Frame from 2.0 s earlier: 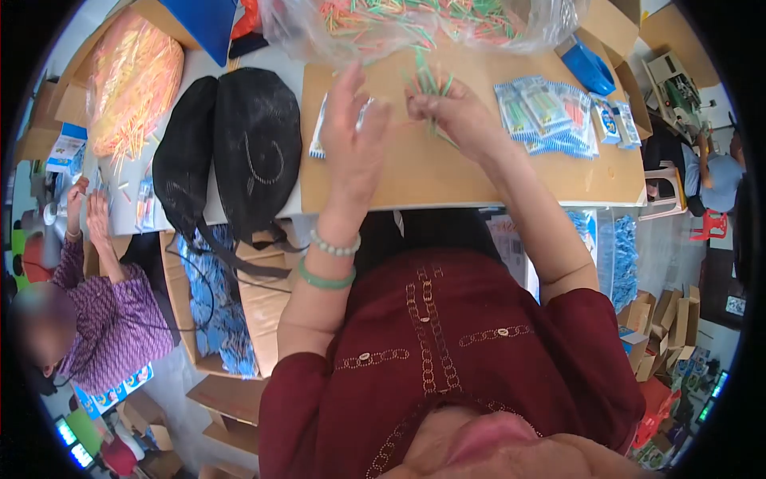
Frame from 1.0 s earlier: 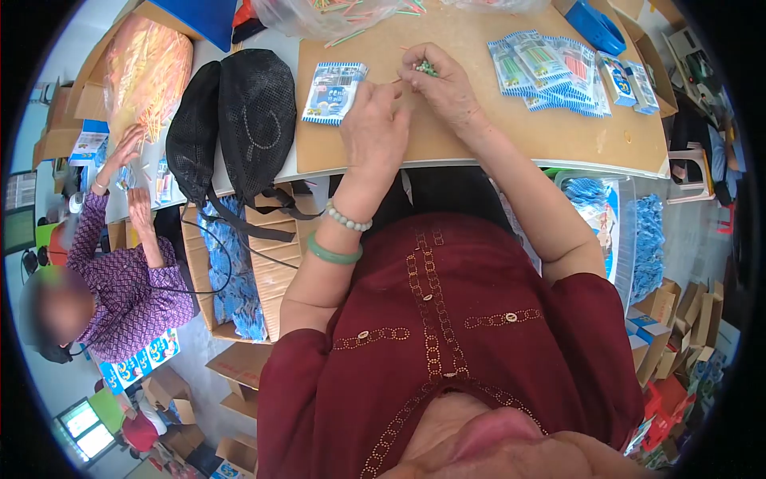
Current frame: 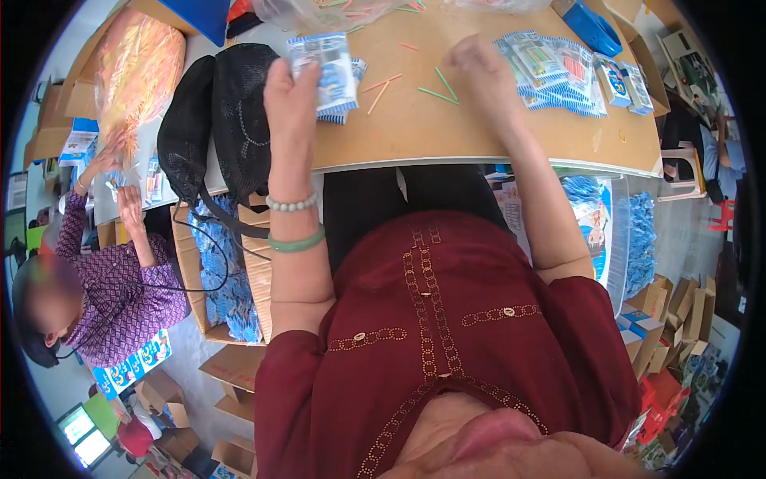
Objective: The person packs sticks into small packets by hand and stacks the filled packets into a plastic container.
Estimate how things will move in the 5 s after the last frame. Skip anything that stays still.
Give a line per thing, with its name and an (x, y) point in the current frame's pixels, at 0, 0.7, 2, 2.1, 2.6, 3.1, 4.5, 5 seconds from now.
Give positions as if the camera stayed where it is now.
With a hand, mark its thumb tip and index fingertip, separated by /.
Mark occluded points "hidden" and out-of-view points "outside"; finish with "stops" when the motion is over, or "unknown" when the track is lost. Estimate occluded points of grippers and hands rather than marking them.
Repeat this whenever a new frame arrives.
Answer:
bunch of green and pink sticks: hidden hidden hidden (463, 97) (472, 109) (447, 68) (434, 89) (420, 96)
small blue-and-white packet: (323, 73) (376, 66) (406, 106) (400, 103) (394, 102) (408, 109) (412, 123) (412, 127)
left hand: (320, 67)/(316, 70) (351, 69)/(359, 71) (398, 87)/(400, 100) (393, 86)/(395, 97) (399, 94)/(399, 94) (416, 112)/(392, 124) (429, 119)/(399, 132) (426, 115)/(418, 113)
right hand: (460, 58)/(455, 60) (399, 56)/(402, 59) (448, 78)/(444, 83) (449, 83)/(446, 87) (463, 80)/(454, 86) (474, 27)/(457, 39) (458, 51)/(441, 65) (433, 57)/(423, 77)

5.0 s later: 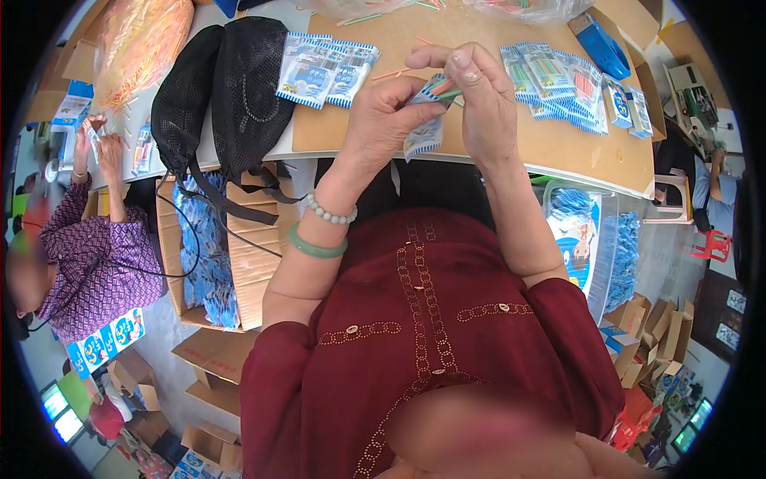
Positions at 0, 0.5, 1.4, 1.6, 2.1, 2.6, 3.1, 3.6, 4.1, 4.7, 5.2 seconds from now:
small blue-and-white packet: (425, 120) (414, 98) (414, 100) (426, 93) (581, 77) (579, 85) stops
bunch of green and pink sticks: hidden hidden hidden hidden hidden hidden hidden hidden hidden (440, 14) (430, 67)
small blue-and-white packet: (305, 71) (305, 71) (305, 71) (305, 71) (305, 71) (315, 57) (298, 61) (286, 45) (304, 62) (377, 39) (395, 50)
left hand: (441, 109)/(433, 106) (411, 67)/(425, 68) (423, 94)/(418, 90) (439, 83)/(435, 81) (333, 51)/(328, 40) (313, 65)/(289, 61) (288, 53)/(277, 65) (277, 42)/(273, 33) (287, 52)/(284, 37) (374, 29)/(381, 16) (393, 36)/(400, 27)
right hand: (464, 52)/(448, 70) (428, 66)/(418, 55) (426, 109)/(418, 90) (428, 112)/(418, 92) (583, 80)/(584, 63) (436, 11)/(442, 8) outside outside outside (426, 31)/(419, 32) (409, 80)/(407, 63)

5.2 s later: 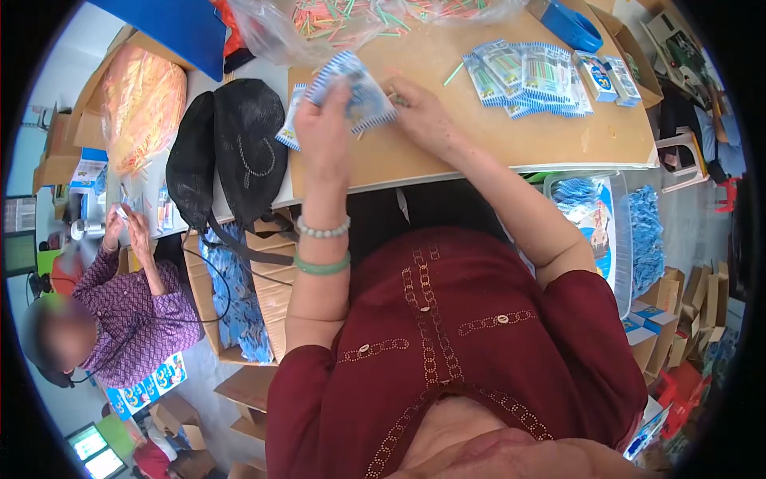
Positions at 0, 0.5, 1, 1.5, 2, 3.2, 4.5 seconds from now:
bunch of green and pink sticks: (395, 97) (384, 89) (365, 77) (372, 95) (380, 103) (392, 104) hidden
small blue-and-white packet: (353, 93) (353, 123) (376, 128) (377, 132) (380, 134) (382, 148) (390, 127)
left hand: (347, 82)/(352, 71) (346, 107)/(352, 105) (378, 123)/(375, 131) (384, 122)/(381, 126) (384, 133)/(383, 132) (387, 125)/(388, 117) (386, 110)/(386, 103)
right hand: (379, 114)/(374, 98) (387, 105)/(385, 104) (374, 42)/(373, 50) (391, 65)/(388, 69) (396, 69)/(391, 80) (409, 88)/(402, 92) (397, 131)/(398, 129)

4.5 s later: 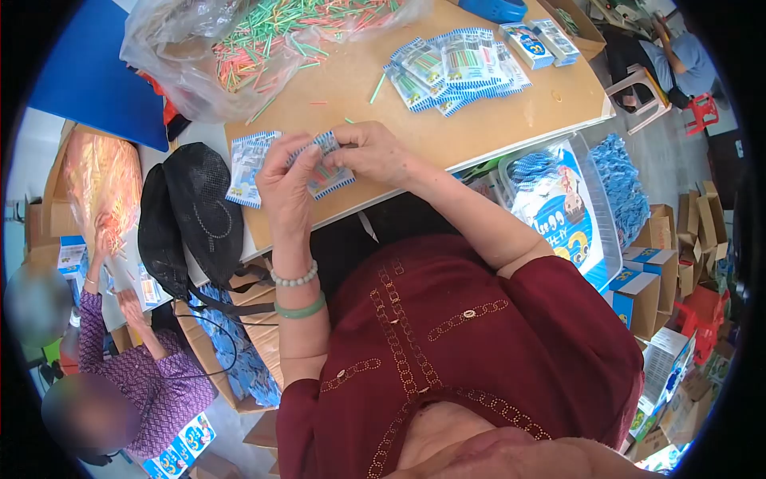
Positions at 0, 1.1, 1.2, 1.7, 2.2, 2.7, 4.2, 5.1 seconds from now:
stack of filled blue-and-white packets: (440, 68) (437, 65) (436, 67) (444, 104) (431, 111) (414, 121) (551, 158) (548, 155)
left hand: (312, 151)/(310, 143) (427, 65)/(418, 56) (431, 66)/(421, 52) (440, 127)/(420, 70) (438, 146)/(424, 89) (444, 160)/(444, 115) (566, 171)/(571, 158) (557, 174)/(559, 167)
right hand: (330, 166)/(332, 162) (451, 69)/(478, 60) (449, 75)/(468, 53) (445, 130)/(459, 85) (445, 143)/(450, 100) (444, 152)/(450, 112) (556, 172)/(557, 150) (557, 169)/(572, 145)

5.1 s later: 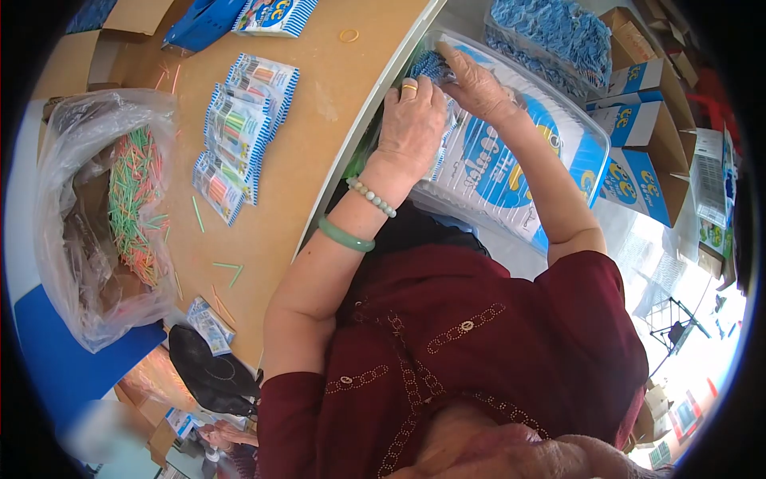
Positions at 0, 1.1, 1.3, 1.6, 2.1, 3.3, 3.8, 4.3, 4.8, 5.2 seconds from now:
stack of filled blue-and-white packets: (242, 132) (242, 132) (232, 145) (236, 162) (241, 195) (239, 223) (490, 122) (506, 82) (479, 70) (470, 92)
left hand: (435, 113)/(433, 100) (210, 236)/(205, 244) (204, 206)/(202, 217) (227, 202)/(218, 205) (232, 234)/(194, 218) (278, 254)/(230, 215) (483, 153)/(471, 117) (471, 84)/(472, 71) (444, 90)/(446, 69) (440, 74)/(450, 57)
right hand: (444, 90)/(437, 48) (308, 80)/(324, 51) (224, 110)/(262, 66) (228, 172)/(236, 124) (244, 222)/(222, 187) (266, 244)/(239, 195) (482, 156)/(483, 105) (498, 98)/(513, 81) (478, 86)/(496, 63) (472, 106)/(463, 70)

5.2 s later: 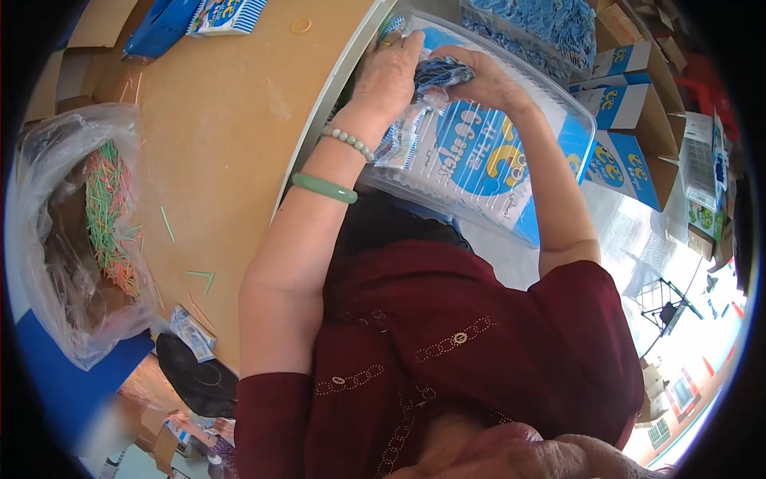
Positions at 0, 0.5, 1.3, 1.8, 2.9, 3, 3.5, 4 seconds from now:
stack of filled blue-and-white packets: (440, 75) (428, 57) (423, 49) (435, 61) (434, 66) (434, 64) (413, 82) (413, 82)
left hand: (406, 58)/(417, 40) (427, 84)/(424, 51) (418, 94)/(415, 68) (367, 210)/(368, 195) (334, 249)/(332, 253) (332, 252)/(332, 255) (236, 437)/(193, 414) outside
right hand: (443, 91)/(432, 53) (431, 78)/(429, 42) (440, 75)/(444, 54) (448, 77)/(461, 58) (439, 87)/(453, 62) (449, 85)/(459, 63) (441, 116)/(437, 97) (321, 177)/(298, 170)

